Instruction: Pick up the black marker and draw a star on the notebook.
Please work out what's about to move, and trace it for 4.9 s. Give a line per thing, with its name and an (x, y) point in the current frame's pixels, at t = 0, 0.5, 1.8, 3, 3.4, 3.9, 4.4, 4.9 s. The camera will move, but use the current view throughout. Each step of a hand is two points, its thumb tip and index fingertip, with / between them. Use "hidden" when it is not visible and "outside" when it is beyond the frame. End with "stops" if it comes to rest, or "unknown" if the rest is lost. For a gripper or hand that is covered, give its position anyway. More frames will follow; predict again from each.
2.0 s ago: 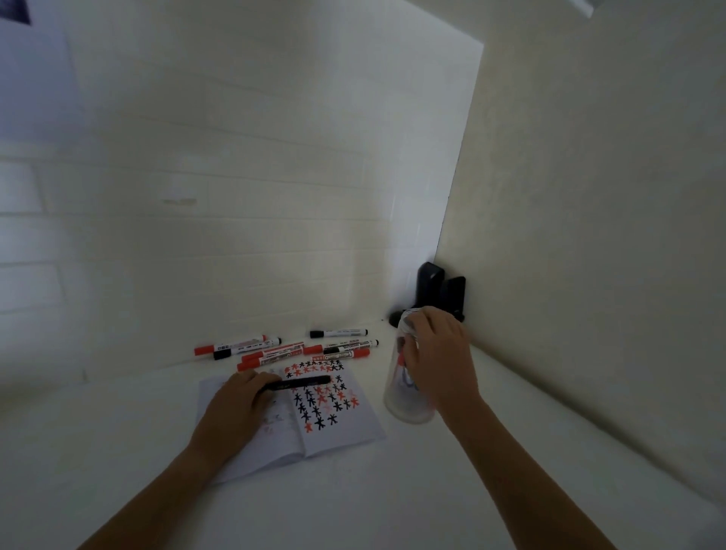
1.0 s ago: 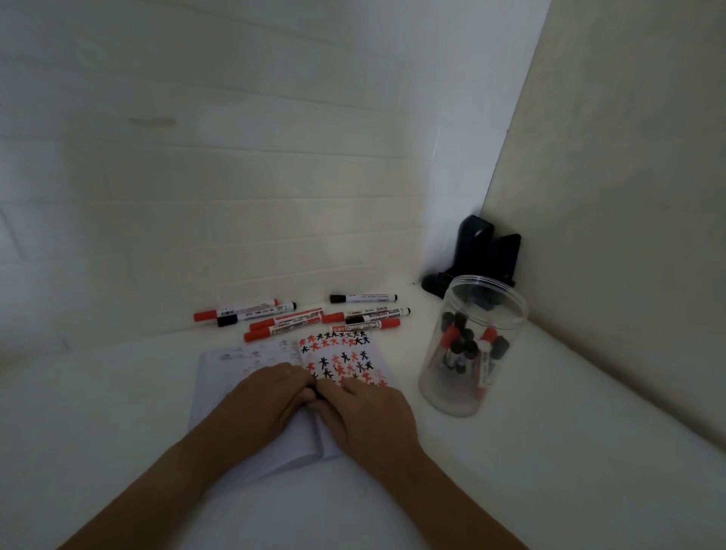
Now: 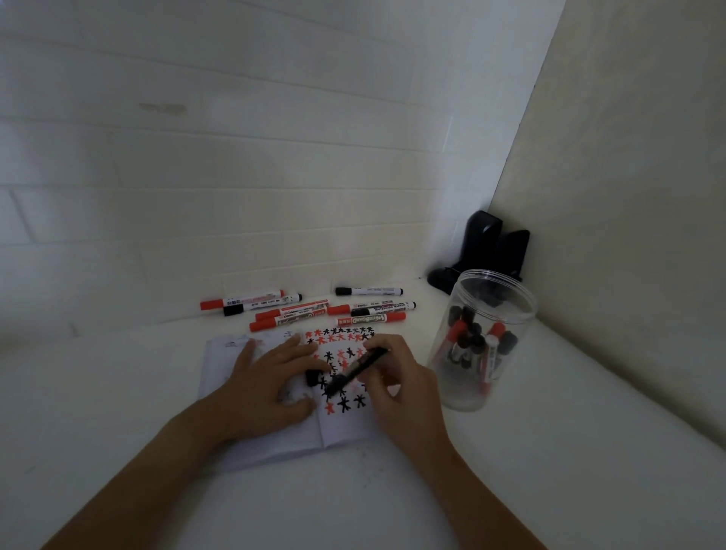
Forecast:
black marker: (356, 371) (368, 390) (392, 384) (398, 380) (393, 387) (382, 375) (344, 382) (339, 378)
black marker cap: (312, 376) (310, 375) (295, 367) (297, 367) (296, 368) (292, 364) (300, 364) (303, 370)
left hand: (312, 400)/(327, 361) (318, 397)/(325, 363) (313, 389)/(310, 362) (313, 388)/(310, 362) (313, 388)/(310, 363) (301, 372)/(303, 361) (305, 371)/(310, 365) (315, 374)/(316, 371)
right hand: (372, 367)/(366, 344) (332, 391)/(356, 366) (355, 387)/(373, 395) (363, 379)/(381, 392) (360, 397)/(377, 401) (362, 366)/(355, 346) (359, 388)/(355, 381) (355, 385)/(346, 372)

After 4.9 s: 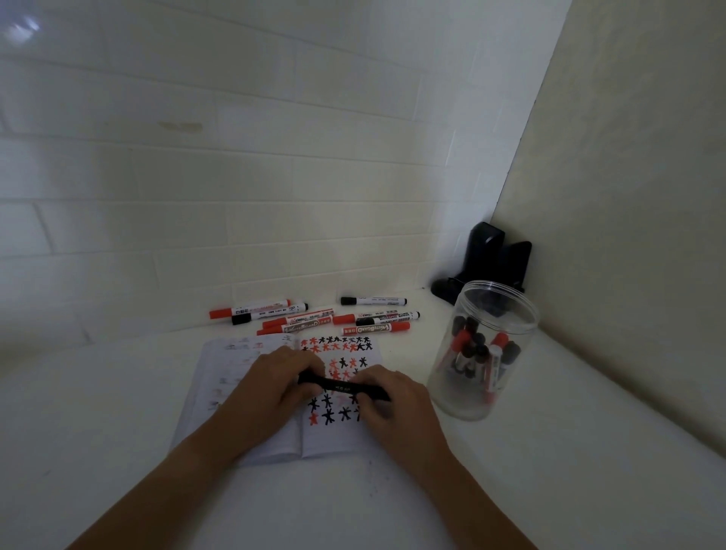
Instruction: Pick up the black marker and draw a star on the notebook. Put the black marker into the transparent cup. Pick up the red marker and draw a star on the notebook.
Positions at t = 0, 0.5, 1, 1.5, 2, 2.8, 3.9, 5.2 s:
black marker: (345, 387) (376, 400) (392, 414) (363, 369) (539, 272) hidden hidden hidden
black marker cap: (310, 378) (337, 386) (352, 408) (351, 361) (562, 241) hidden hidden hidden
red marker: (377, 329) (377, 329) (377, 329) (377, 329) (377, 329) (377, 329) (346, 363) (347, 380)
red marker cap: (400, 325) (400, 325) (400, 325) (400, 325) (400, 325) (400, 325) (338, 349) (319, 369)
left hand: (322, 382)/(323, 379) (315, 367)/(325, 372) (307, 384)/(317, 369) (311, 389)/(321, 372) (312, 388)/(321, 370) (320, 381)/(321, 366) (338, 392)/(349, 390) (322, 369)/(324, 372)
right hand: (361, 393)/(352, 380) (346, 387)/(350, 399) (337, 400)/(369, 420) (358, 370)/(357, 360) (549, 258)/(566, 229) (355, 388)/(349, 379) (363, 386)/(345, 377) (348, 382)/(348, 350)

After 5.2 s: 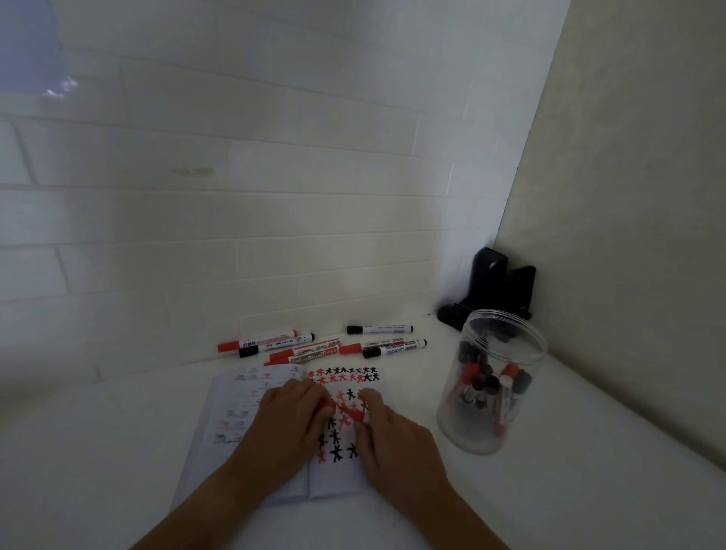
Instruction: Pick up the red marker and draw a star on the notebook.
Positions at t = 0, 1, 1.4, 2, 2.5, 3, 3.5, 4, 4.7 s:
red marker: (355, 414) (415, 406) (417, 413) (421, 416) (419, 419) (421, 416) (416, 417) (388, 431) (368, 417)
left hand: (329, 403)/(331, 405) (332, 422)/(335, 384) (332, 422)/(335, 385) (332, 423)/(335, 385) (332, 421)/(334, 385) (332, 421)/(335, 385) (332, 420)/(337, 386) (330, 422)/(340, 406) (328, 417)/(340, 406)
right hand: (355, 417)/(355, 383) (385, 401)/(383, 421) (382, 414)/(393, 431) (390, 424)/(406, 436) (389, 427)/(408, 437) (390, 420)/(406, 435) (388, 429)/(403, 441) (365, 422)/(366, 417) (377, 417)/(369, 405)

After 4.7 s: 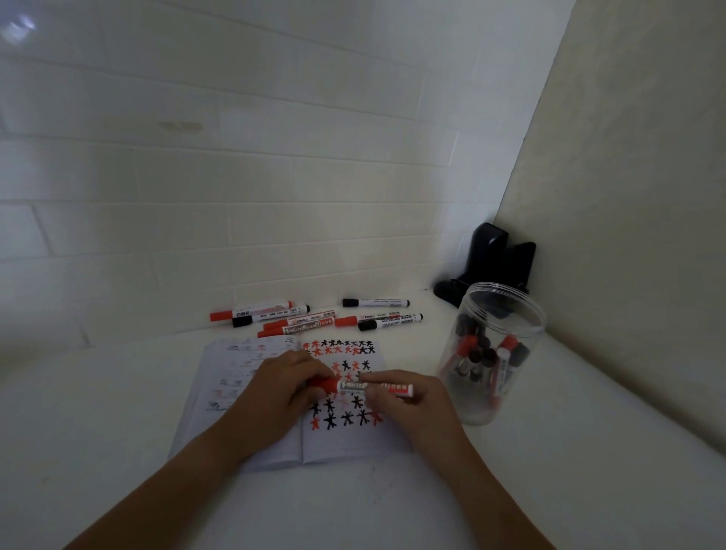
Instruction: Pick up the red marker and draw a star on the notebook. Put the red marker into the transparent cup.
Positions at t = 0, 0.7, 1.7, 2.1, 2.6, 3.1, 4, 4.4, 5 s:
red marker: (363, 387) (384, 402) (352, 381) (468, 288) (485, 331) (500, 367) stops
red marker cap: (324, 384) (349, 400) (344, 376) (470, 276) (485, 310) (498, 336) stops
red marker: (296, 328) (296, 328) (332, 360) (351, 388) (353, 403) (342, 407) (348, 399) (345, 404) (343, 405)
red marker cap: (270, 332) (270, 332) (310, 373) (321, 396) (317, 398) (334, 409) (343, 397) (341, 403) (339, 404)
left hand: (323, 386)/(335, 376) (324, 364)/(330, 368) (306, 374)/(316, 360) (311, 393)/(332, 382) (323, 400)/(333, 390) (333, 399)/(340, 401) (340, 391)/(345, 402) stops
right hand: (372, 387)/(364, 375) (326, 395)/(364, 416) (343, 385)/(346, 381) (452, 288)/(458, 274) (475, 300)/(481, 315) (341, 426)/(345, 411) (346, 401)/(352, 396) (342, 410)/(345, 399) (343, 417)/(345, 405)

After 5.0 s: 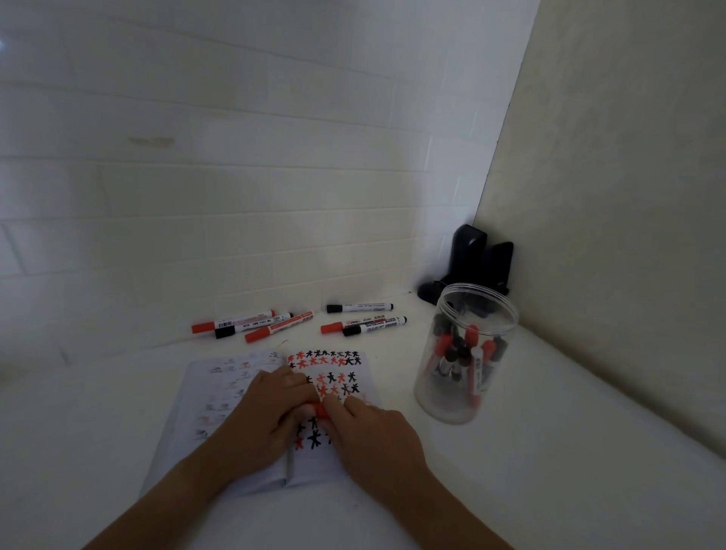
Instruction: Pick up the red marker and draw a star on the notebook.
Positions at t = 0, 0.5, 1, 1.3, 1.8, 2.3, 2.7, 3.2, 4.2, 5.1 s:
red marker: (324, 411) (347, 374) (377, 398) (402, 385) (407, 389) (406, 390) (405, 392) (409, 389) (366, 418) (330, 407)
red marker cap: (319, 409) (301, 382) (308, 386) (308, 384) (307, 384) (307, 383) (307, 383) (307, 385) (312, 395) (323, 405)
left hand: (316, 398)/(322, 411) (295, 392)/(304, 367) (306, 400)/(310, 362) (307, 399)/(309, 362) (307, 399)/(308, 362) (305, 398)/(308, 362) (306, 398)/(308, 362) (301, 391)/(309, 363) (307, 400)/(321, 387) (319, 399)/(320, 401)
right hand: (325, 422)/(327, 410) (344, 401)/(325, 374) (360, 386)/(362, 382) (371, 387)/(371, 403) (367, 403)/(386, 416) (370, 401)/(392, 416) (368, 404)/(389, 417) (370, 403)/(391, 417) (351, 408)/(340, 399) (327, 412)/(324, 403)

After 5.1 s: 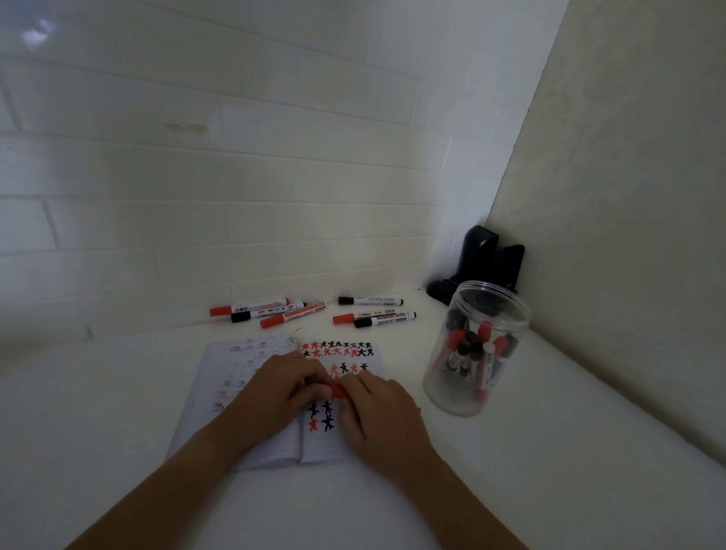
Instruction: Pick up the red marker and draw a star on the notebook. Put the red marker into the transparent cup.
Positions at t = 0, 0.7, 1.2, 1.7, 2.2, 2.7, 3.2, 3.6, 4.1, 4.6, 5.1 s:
red marker: (344, 392) (404, 414) (408, 335) (510, 275) (476, 308) (474, 324) stops
red marker cap: (337, 390) (364, 406) (403, 329) (536, 276) (504, 296) (477, 312) stops
red marker: (293, 315) (293, 315) (296, 314) (303, 314) (329, 350) (334, 388) (335, 389) (337, 393) (359, 376) (362, 392) (360, 404)
red marker cap: (272, 322) (272, 322) (276, 319) (280, 313) (300, 343) (318, 377) (330, 386) (330, 390) (305, 359) (304, 357) (308, 361)
left hand: (334, 384)/(334, 386) (315, 379)/(331, 365) (275, 328)/(277, 307) (266, 321)/(280, 310) (291, 338)/(301, 339) (313, 362)/(321, 373) (331, 377)/(335, 389) (318, 378)/(325, 391) (319, 383)/(312, 353) (322, 382)/(307, 353) (320, 401)/(308, 364)
right hand: (341, 396)/(338, 389) (349, 394)/(383, 421) (390, 336)/(393, 333) (519, 279)/(531, 264) (462, 307)/(472, 311) (325, 402)/(333, 382) (333, 392)/(332, 369) (328, 394)/(331, 374) (367, 376)/(344, 358) (345, 392)/(327, 404) (339, 412)/(343, 416)

